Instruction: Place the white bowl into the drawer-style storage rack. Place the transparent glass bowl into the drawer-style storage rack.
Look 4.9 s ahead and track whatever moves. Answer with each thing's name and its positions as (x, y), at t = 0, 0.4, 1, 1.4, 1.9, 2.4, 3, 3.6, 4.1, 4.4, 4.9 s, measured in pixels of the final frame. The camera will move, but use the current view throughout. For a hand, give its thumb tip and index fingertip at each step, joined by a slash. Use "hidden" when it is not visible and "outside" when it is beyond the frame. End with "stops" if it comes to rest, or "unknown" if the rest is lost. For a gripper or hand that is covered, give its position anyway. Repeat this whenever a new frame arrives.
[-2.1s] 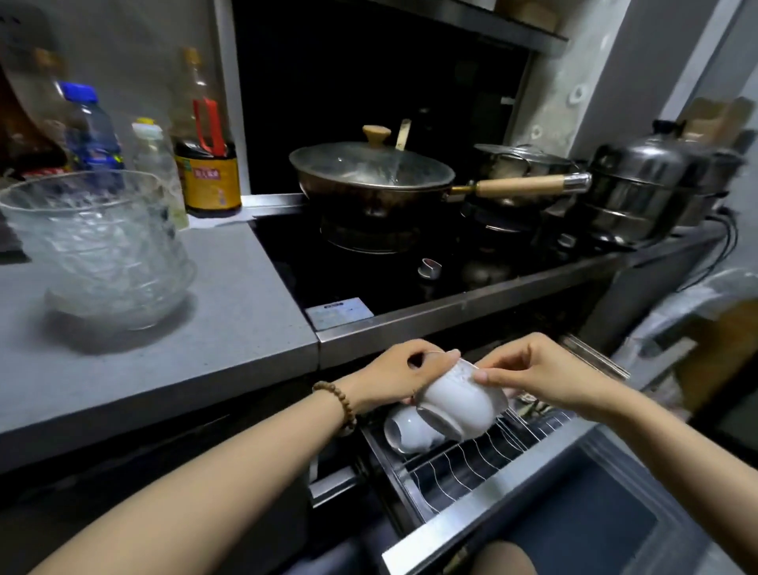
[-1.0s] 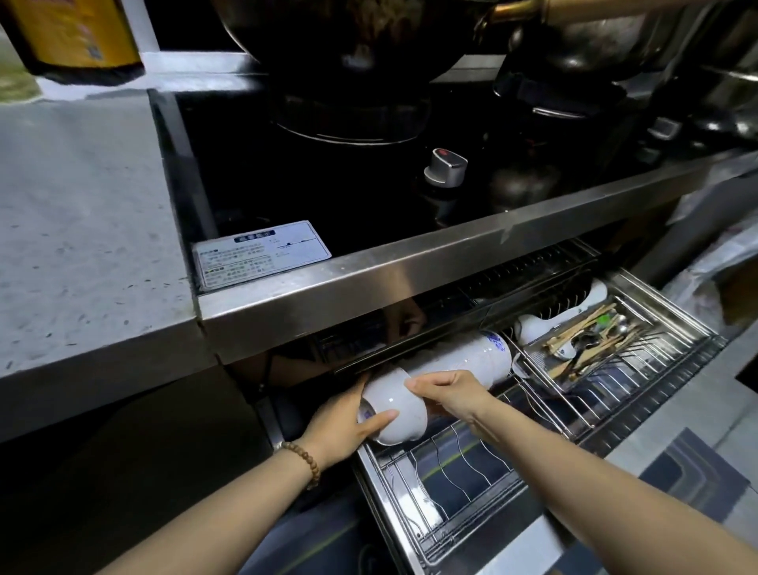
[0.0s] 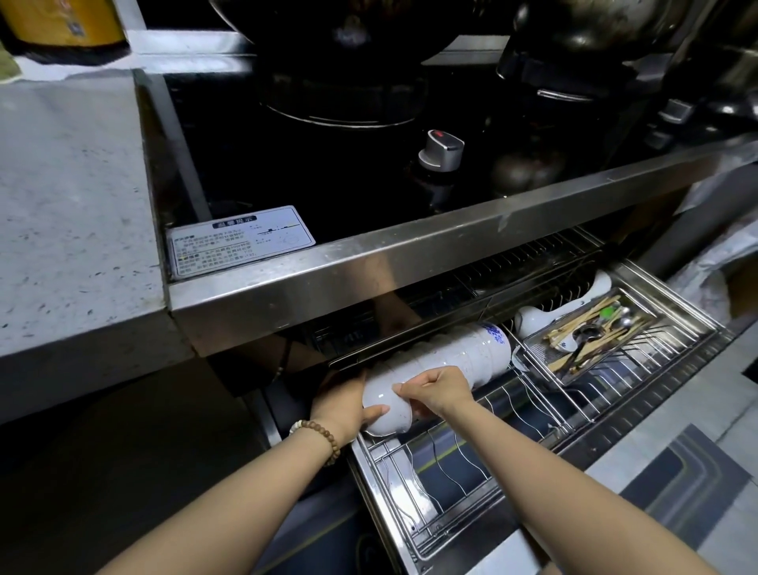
patterned clear glass bowl: outside outside outside outside outside outside hidden (463, 132) (506, 416) (453, 446) (415, 471)
left hand: (389, 403)/(370, 364) (392, 399)/(370, 361) (495, 263)/(471, 178) unknown
right hand: (392, 389)/(403, 395) (442, 375)/(445, 379) (608, 235)/(610, 178) unknown

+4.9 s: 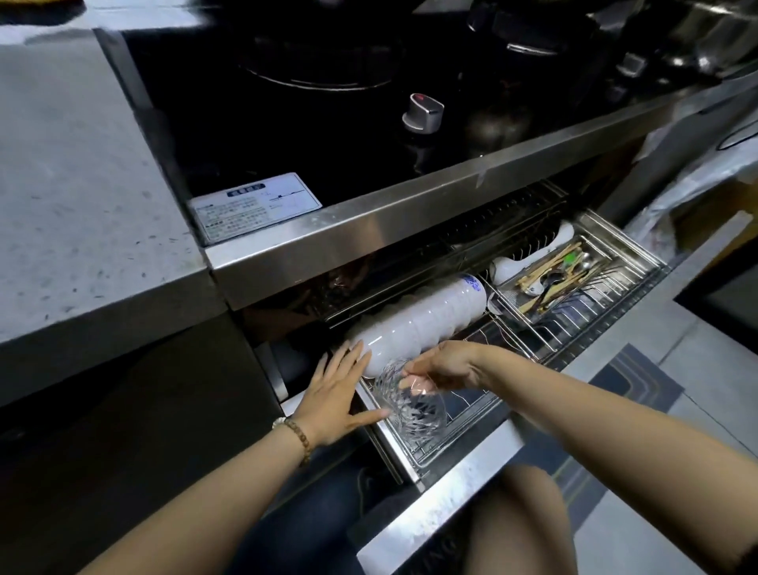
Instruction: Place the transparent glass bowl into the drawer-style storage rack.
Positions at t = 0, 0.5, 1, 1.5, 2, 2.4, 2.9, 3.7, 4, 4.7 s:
patterned clear glass bowl: (410, 401) (408, 410) (409, 415) (414, 426) stops
patterned clear glass bowl: outside outside outside outside outside outside outside hidden (493, 211) (469, 346)
left hand: (390, 410)/(369, 343) (390, 412)/(373, 348) (391, 404)/(374, 357) (420, 271)/(423, 214) unknown
right hand: (407, 370)/(403, 378) (402, 386)/(401, 392) (401, 383)/(409, 369) (453, 241)/(449, 183) outside unknown

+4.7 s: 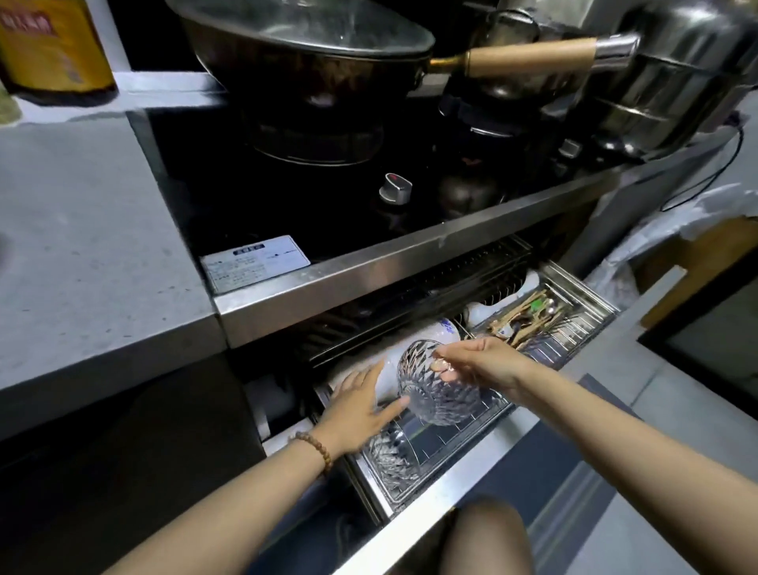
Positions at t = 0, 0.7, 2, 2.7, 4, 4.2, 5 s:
patterned clear glass bowl: (437, 383) (408, 427) (413, 432) stops
patterned clear glass bowl: outside outside outside outside outside hidden (510, 286)
left hand: (410, 398)/(383, 355) (403, 436)/(365, 369) (411, 398)/(391, 356) outside outside unknown
right hand: (435, 353)/(434, 364) (405, 397)/(407, 405) (447, 337)/(442, 330) (199, 14)/outside outside outside (514, 279)/(505, 292)

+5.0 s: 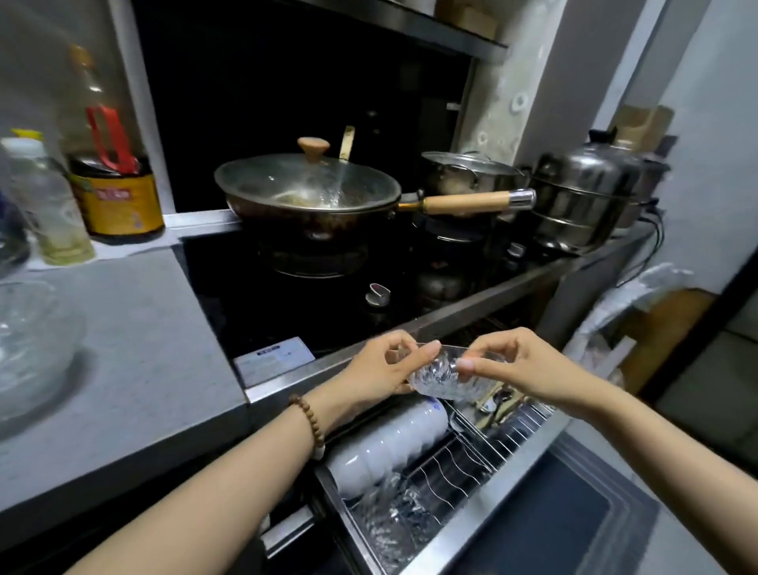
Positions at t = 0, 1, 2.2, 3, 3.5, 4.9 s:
patterned clear glass bowl: (454, 372) (437, 468) (422, 489) stops
patterned clear glass bowl: (21, 332) (21, 332) (21, 332) (21, 332) (21, 332) outside
left hand: (439, 344)/(423, 361) (410, 493)/(376, 439) (408, 488)/(377, 439) (402, 307)/(393, 250) (35, 235)/(6, 160) outside
right hand: (458, 366)/(456, 375) (425, 447)/(432, 465) (406, 464)/(415, 468) (422, 288)/(425, 246) (93, 250)/(116, 178) outside

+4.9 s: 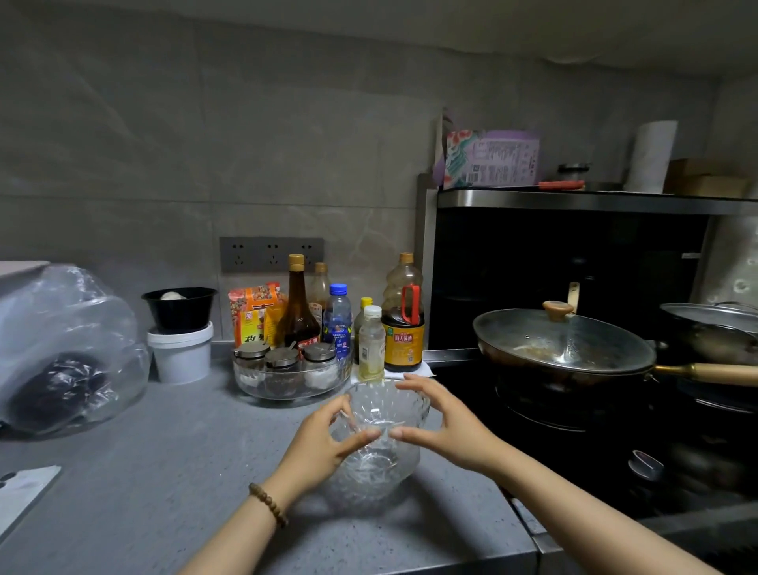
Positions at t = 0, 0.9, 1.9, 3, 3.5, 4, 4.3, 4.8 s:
patterned clear glass bowl: (386, 413) outside outside outside outside outside stops
left hand: (383, 432)/(353, 429) outside outside outside outside outside (737, 502)/(708, 439) (442, 420)/(423, 375)
right hand: (389, 433)/(390, 381) outside outside outside outside outside outside (492, 437)/(494, 389)

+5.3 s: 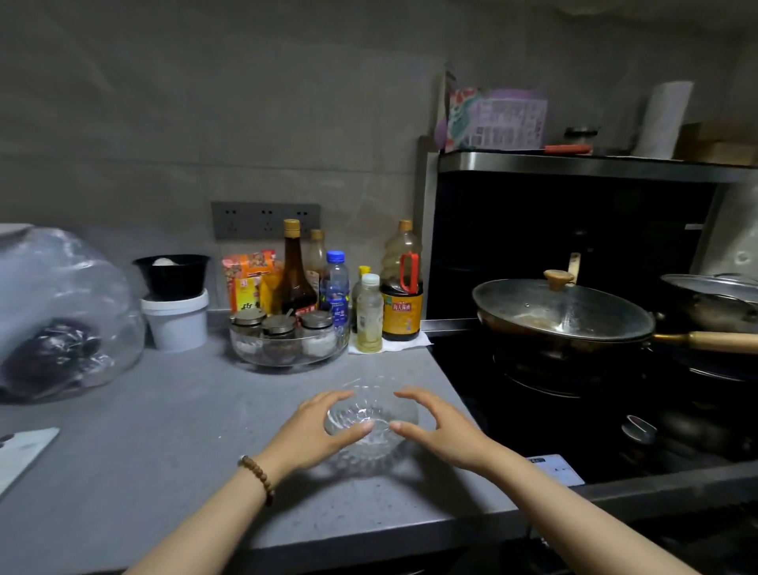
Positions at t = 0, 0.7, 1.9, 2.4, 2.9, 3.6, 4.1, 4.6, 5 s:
patterned clear glass bowl: (372, 415) (410, 377) outside outside outside outside outside hidden hidden
left hand: (374, 428)/(358, 389) (414, 393)/(385, 397) outside/(730, 559) outside outside outside outside/(737, 528) (599, 424)/(582, 364) (391, 421)/(377, 373)
right hand: (389, 427)/(391, 392) (428, 397)/(447, 399) outside outside outside outside outside (625, 424)/(614, 386) (431, 420)/(429, 384)

